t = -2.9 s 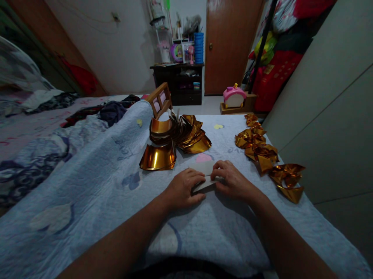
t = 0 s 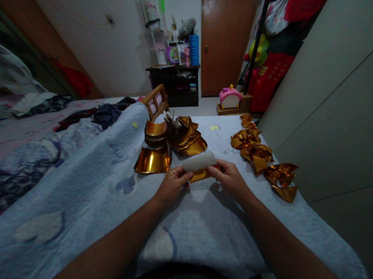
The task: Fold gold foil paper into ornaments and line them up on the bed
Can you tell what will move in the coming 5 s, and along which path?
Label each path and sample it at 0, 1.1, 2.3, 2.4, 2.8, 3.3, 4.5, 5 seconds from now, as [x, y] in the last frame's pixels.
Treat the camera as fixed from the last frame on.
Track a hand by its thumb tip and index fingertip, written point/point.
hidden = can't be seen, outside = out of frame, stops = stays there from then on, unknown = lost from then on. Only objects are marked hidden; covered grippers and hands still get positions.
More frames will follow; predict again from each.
gold foil paper sheet with white backing: [199, 166] [201, 166] [201, 167] [201, 167] [201, 167] [203, 170] [202, 172] [200, 175]
left hand: [196, 173]/[197, 169] [200, 179]/[199, 170] [197, 175]/[198, 171] [198, 175]/[198, 171] [197, 175]/[198, 171] [194, 175]/[194, 176] [192, 172]/[190, 177] [190, 176]/[190, 174]

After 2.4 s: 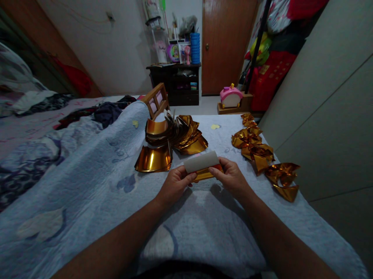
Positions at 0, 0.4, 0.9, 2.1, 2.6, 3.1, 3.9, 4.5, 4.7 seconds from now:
gold foil paper sheet with white backing: [202, 166] [202, 165] [204, 169] [202, 171] [201, 173] [199, 175] [198, 175] [202, 176] [203, 176]
left hand: [198, 174]/[199, 170] [198, 174]/[198, 170] [195, 174]/[195, 174] [193, 170]/[191, 176] [191, 175]/[191, 173] [193, 176]/[198, 179] [194, 180]/[198, 178] stops
right hand: [208, 169]/[206, 166] [209, 168]/[206, 165] [208, 173]/[203, 166] [210, 173]/[211, 171] [211, 174]/[210, 163] [206, 175]/[202, 179] [194, 178]/[201, 175] [207, 179]/[212, 169] [214, 180]/[217, 168]

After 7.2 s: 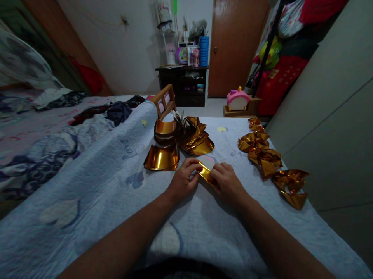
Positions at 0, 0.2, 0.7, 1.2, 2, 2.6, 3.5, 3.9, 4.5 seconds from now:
left hand: [197, 174]/[203, 170] [196, 177]/[204, 173] [202, 187]/[207, 184] [204, 184]/[205, 185] [203, 180]/[201, 183] [203, 180]/[202, 182] [203, 180]/[203, 182] [202, 179]/[203, 181] [204, 181]/[206, 182]

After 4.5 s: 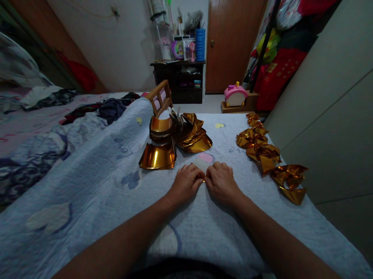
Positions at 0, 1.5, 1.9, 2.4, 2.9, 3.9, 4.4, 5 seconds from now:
gold foil paper sheet with white backing: [203, 174] [204, 173] [203, 172] [203, 173] [207, 179] [201, 181] stops
left hand: [202, 179]/[205, 179] [201, 182]/[205, 179] [202, 176]/[204, 177] [193, 177]/[198, 176] [204, 189]/[205, 188] [199, 191]/[199, 191] stops
right hand: [205, 176]/[208, 177] [206, 179]/[207, 180] [207, 177]/[207, 179] [214, 171]/[211, 175] [212, 174]/[211, 178] [205, 189]/[204, 191] [204, 187]/[205, 191] [204, 184]/[204, 187]

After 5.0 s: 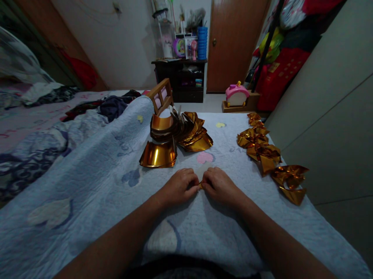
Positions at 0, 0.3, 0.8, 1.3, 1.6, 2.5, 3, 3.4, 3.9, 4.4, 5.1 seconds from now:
gold foil paper sheet with white backing: [200, 182] [201, 182] [201, 182] [201, 182] [201, 182] [202, 182] [205, 180] [207, 177] [207, 177] [205, 177] [199, 169]
left hand: [199, 187]/[196, 189] [198, 185]/[196, 188] [198, 184]/[195, 186] [197, 184]/[197, 185] [197, 185]/[200, 185] [198, 185]/[200, 185] [196, 185]/[201, 185] [202, 185]/[201, 184] [200, 184]/[205, 171] [201, 185]/[206, 166] [207, 179]/[205, 170]
right hand: [204, 183]/[204, 186] [204, 182]/[204, 185] [204, 181]/[204, 184] [206, 181]/[203, 181] [204, 181]/[203, 184] [207, 185]/[197, 173] [214, 177]/[206, 170] [215, 171]/[214, 167] [213, 174]/[214, 169] [214, 175]/[214, 171] [205, 168]/[206, 174]

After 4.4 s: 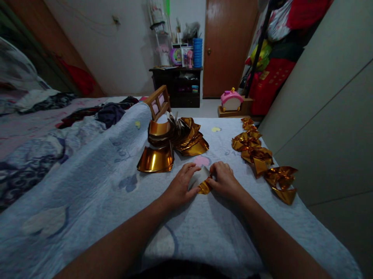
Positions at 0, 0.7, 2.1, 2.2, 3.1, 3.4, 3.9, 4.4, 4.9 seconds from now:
gold foil paper sheet with white backing: [201, 181] [196, 173] [199, 180] [200, 180] [201, 179] [201, 178] [201, 181] [197, 178] [199, 173]
left hand: [198, 188]/[202, 170] [203, 183]/[202, 173] [194, 170]/[193, 174] [194, 170]/[193, 173] [193, 176]/[197, 176] [193, 176]/[196, 176] [195, 179]/[199, 179] [196, 175]/[199, 175] [194, 179]/[198, 179]
right hand: [211, 179]/[211, 174] [201, 171]/[202, 177] [204, 176]/[206, 180] [205, 175]/[206, 179] [210, 175]/[207, 167] [209, 174]/[210, 174] [210, 175]/[207, 174] [201, 187]/[194, 178] [197, 185]/[196, 188]

